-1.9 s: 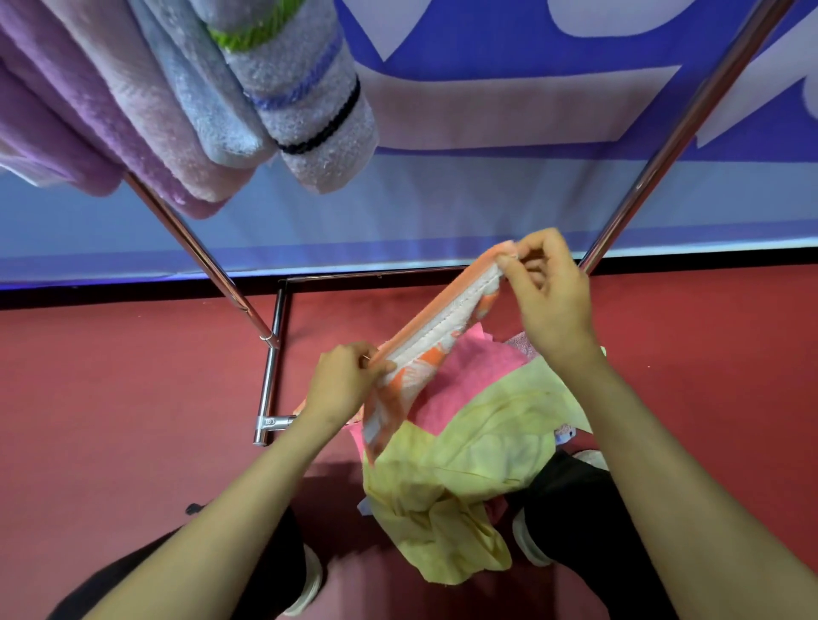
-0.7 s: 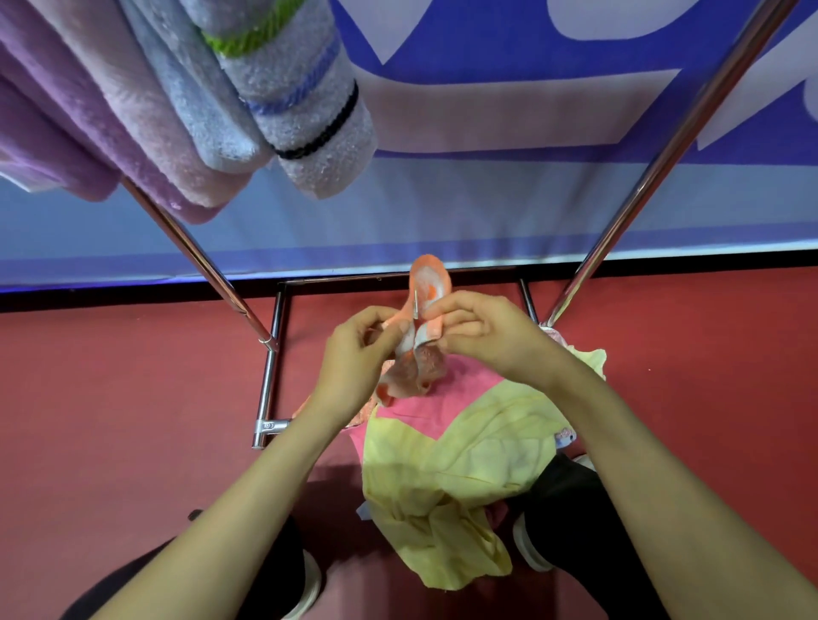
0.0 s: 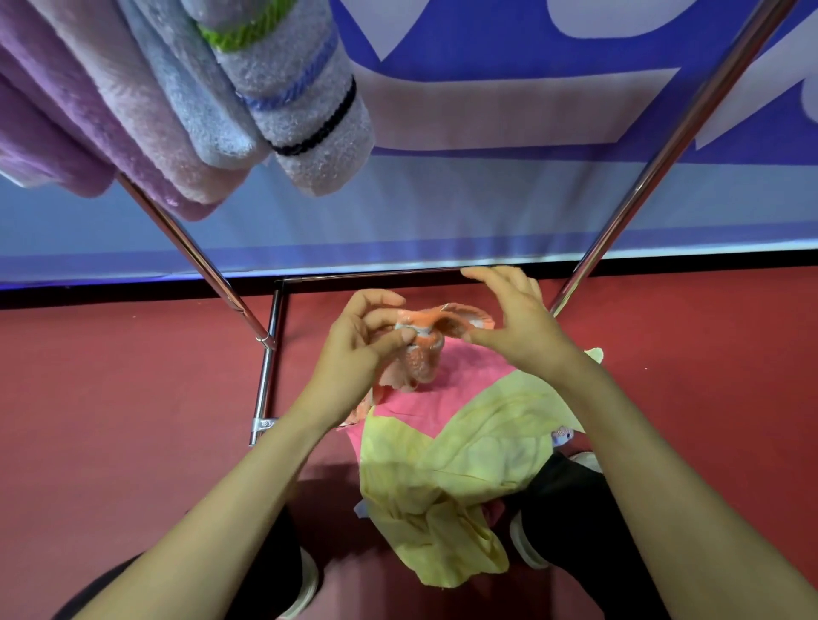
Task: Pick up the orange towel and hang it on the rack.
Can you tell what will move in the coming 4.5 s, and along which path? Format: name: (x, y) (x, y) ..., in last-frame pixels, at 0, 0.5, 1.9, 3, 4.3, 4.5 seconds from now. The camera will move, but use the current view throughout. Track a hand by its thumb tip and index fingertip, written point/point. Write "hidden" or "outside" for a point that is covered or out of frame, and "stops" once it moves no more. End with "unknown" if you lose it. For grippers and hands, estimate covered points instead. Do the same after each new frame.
left hand: (408, 335)/(403, 307) (365, 317)/(363, 296) unknown
right hand: (460, 334)/(458, 278) (491, 310)/(505, 297) unknown

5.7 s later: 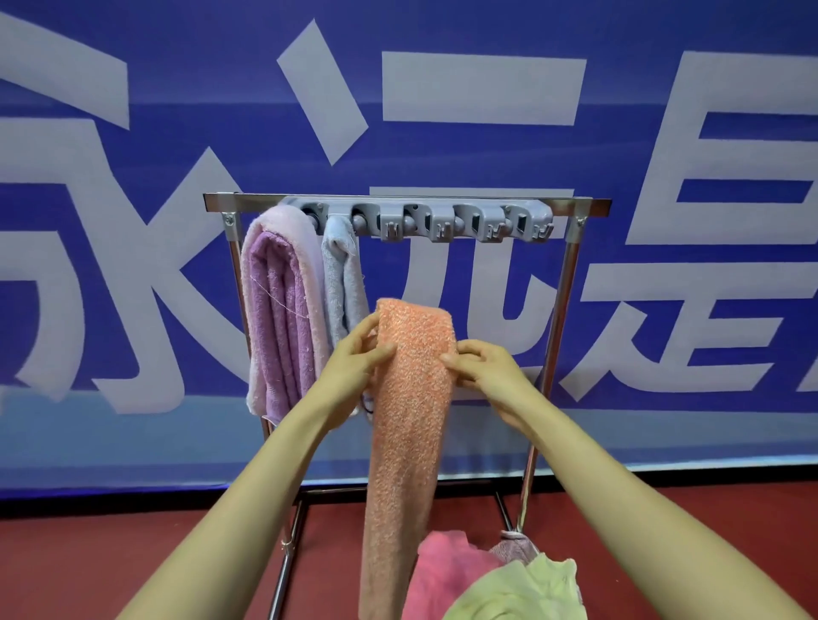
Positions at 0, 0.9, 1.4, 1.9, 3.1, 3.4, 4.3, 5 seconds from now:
orange patterned towel: (406, 441) (407, 436) (433, 424) (438, 432) (412, 429) (421, 417) (426, 420) (417, 415)
left hand: (396, 341)/(402, 314) (402, 347)/(398, 304) (394, 352)/(380, 323) (433, 382)/(409, 359) (393, 333)/(362, 336) (403, 351)/(389, 308) (411, 360)/(419, 317) (412, 351)/(413, 305)
right hand: (441, 356)/(436, 356) (425, 349)/(423, 354) (430, 336)/(444, 337) (445, 314)/(456, 303) (428, 346)/(430, 340) (440, 335)/(443, 322) (453, 329)/(458, 317) (435, 335)/(448, 321)

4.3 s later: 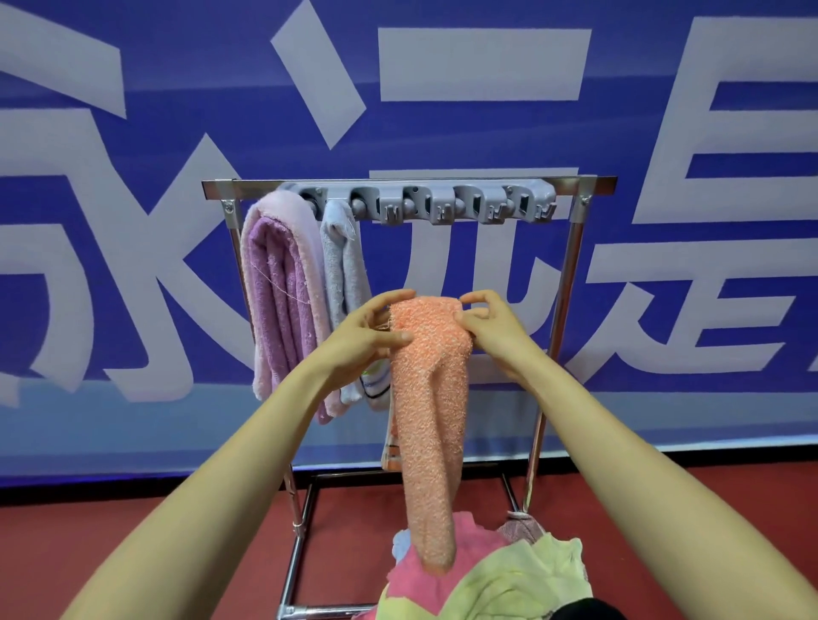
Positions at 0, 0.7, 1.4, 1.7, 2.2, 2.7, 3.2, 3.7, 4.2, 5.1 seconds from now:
orange patterned towel: (428, 403) (419, 398) (425, 409) (414, 415) (415, 385) (404, 403) (406, 383) (380, 351) (324, 276) (321, 298)
left hand: (412, 343)/(420, 301) (413, 334)/(414, 288) (401, 318)/(404, 298) (421, 333)/(416, 311) (409, 326)/(406, 330) (408, 341)/(415, 336) (391, 302)/(398, 282) (359, 273)/(368, 254) (319, 180)/(321, 176) (304, 192)/(312, 195)
right hand: (454, 312)/(459, 300) (436, 318)/(449, 304) (436, 303)/(448, 302) (431, 322)/(421, 325) (436, 333)/(428, 333) (441, 320)/(435, 312) (428, 301)/(420, 291) (404, 280)/(396, 271) (358, 181)/(359, 175) (341, 187)/(340, 200)

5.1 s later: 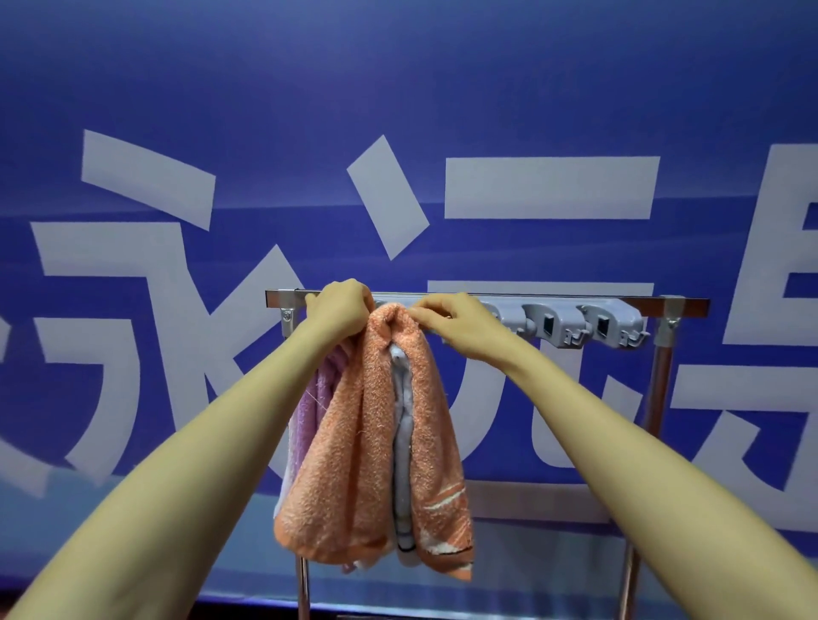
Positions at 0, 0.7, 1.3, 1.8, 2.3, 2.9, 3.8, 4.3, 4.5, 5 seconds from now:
orange patterned towel: (374, 428) (387, 400) (417, 406) (403, 409) (407, 415) (400, 414) (436, 416) (409, 420) (394, 421) (400, 423)
left hand: (366, 308)/(373, 311) (399, 390)/(361, 350) (446, 405)/(375, 369) (400, 438)/(362, 399) (404, 443)/(362, 401) (396, 485)/(356, 444) (464, 452)/(456, 435) (417, 498)/(391, 456) (388, 502)/(363, 452) (397, 500)/(366, 461)
right hand: (408, 311)/(405, 322) (409, 324)/(400, 326) (419, 311)/(406, 313) (414, 376)/(438, 332) (415, 338)/(404, 309) (401, 411)/(452, 372) (459, 409)/(472, 376) (437, 415)/(456, 387) (420, 426)/(445, 399) (441, 447)/(464, 418)

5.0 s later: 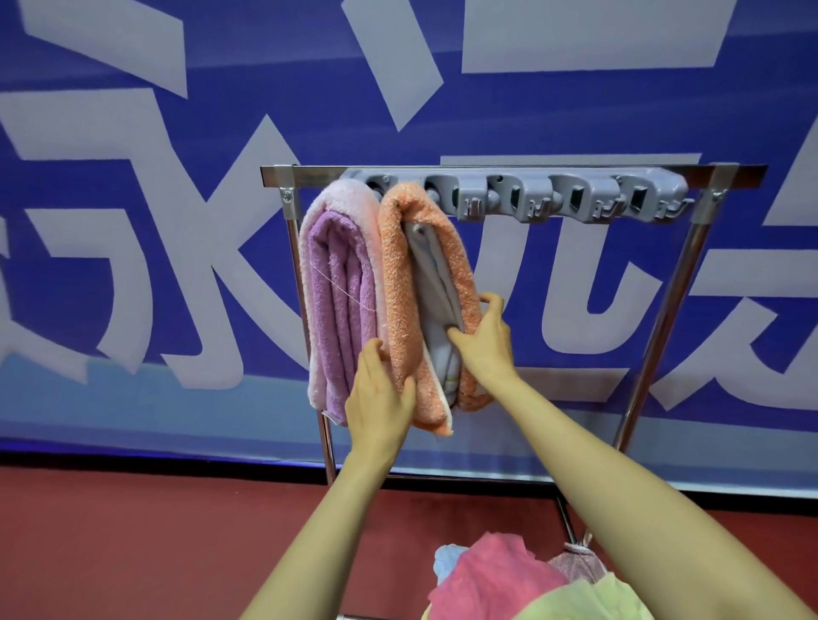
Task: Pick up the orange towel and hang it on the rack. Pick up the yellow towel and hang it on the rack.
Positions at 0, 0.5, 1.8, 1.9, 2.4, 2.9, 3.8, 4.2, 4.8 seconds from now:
orange patterned towel: (412, 307) (408, 304) (406, 304) (403, 302) (398, 299) (395, 295) (399, 391) stops
pale yellow towel: (585, 601) (585, 601) (585, 601) (585, 601) (585, 601) (585, 601) (585, 601) (585, 601) (543, 582)
left hand: (410, 374)/(379, 339) (410, 388)/(385, 356) (394, 311)/(378, 284) (400, 351)/(390, 336) (406, 426)/(412, 405) (388, 437)/(395, 414) (451, 507)/(452, 502) (468, 578)/(473, 546) outside
right hand: (453, 327)/(477, 300) (436, 340)/(465, 303) (455, 307)/(456, 287) (457, 329)/(460, 314) (433, 354)/(468, 323) (423, 369)/(454, 327) (529, 479)/(530, 446) (542, 581)/(537, 553) (524, 614)/(518, 604)

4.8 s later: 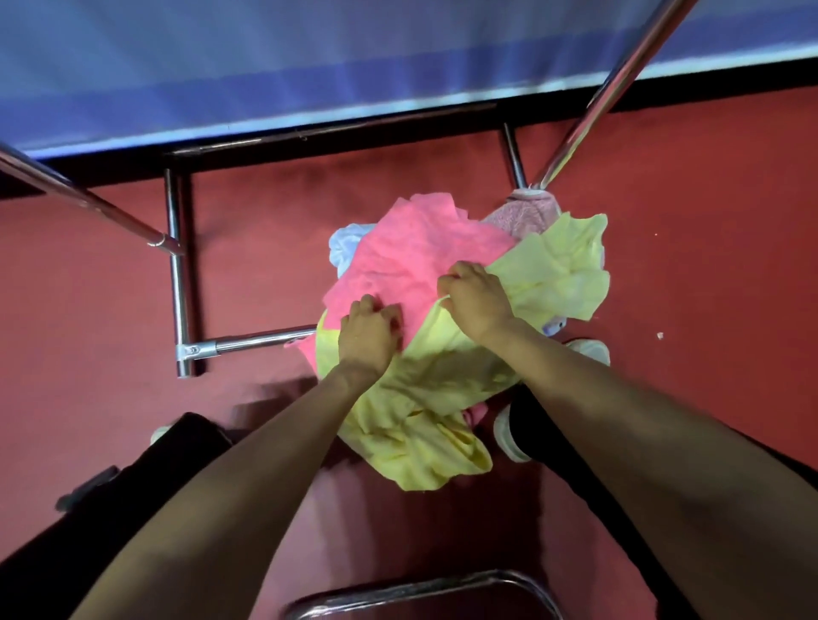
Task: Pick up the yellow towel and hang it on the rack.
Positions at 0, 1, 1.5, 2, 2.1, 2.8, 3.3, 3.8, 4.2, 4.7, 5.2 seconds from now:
pale yellow towel: (498, 313) (474, 491) (359, 501) (391, 333) (393, 344) (399, 407) (343, 448) (407, 472) (446, 344) (385, 393) (400, 453)
left hand: (395, 328)/(397, 319) (293, 329)/(260, 317) (312, 282)/(294, 277) (294, 311)/(251, 319) (302, 290)/(264, 293) (287, 261)/(290, 261) (364, 342)/(356, 318) (349, 306)/(353, 311) (308, 303)/(307, 313) (246, 236)/(236, 264) (307, 298)/(330, 271)
right hand: (450, 297)/(443, 285) (450, 181)/(451, 183) (329, 318)/(317, 256) (482, 130)/(491, 120) (437, 208)/(438, 150) (404, 289)/(383, 227) (319, 195)/(328, 211) (351, 314)/(308, 268) (493, 145)/(475, 133) (436, 226)/(429, 217) (334, 279)/(337, 274)

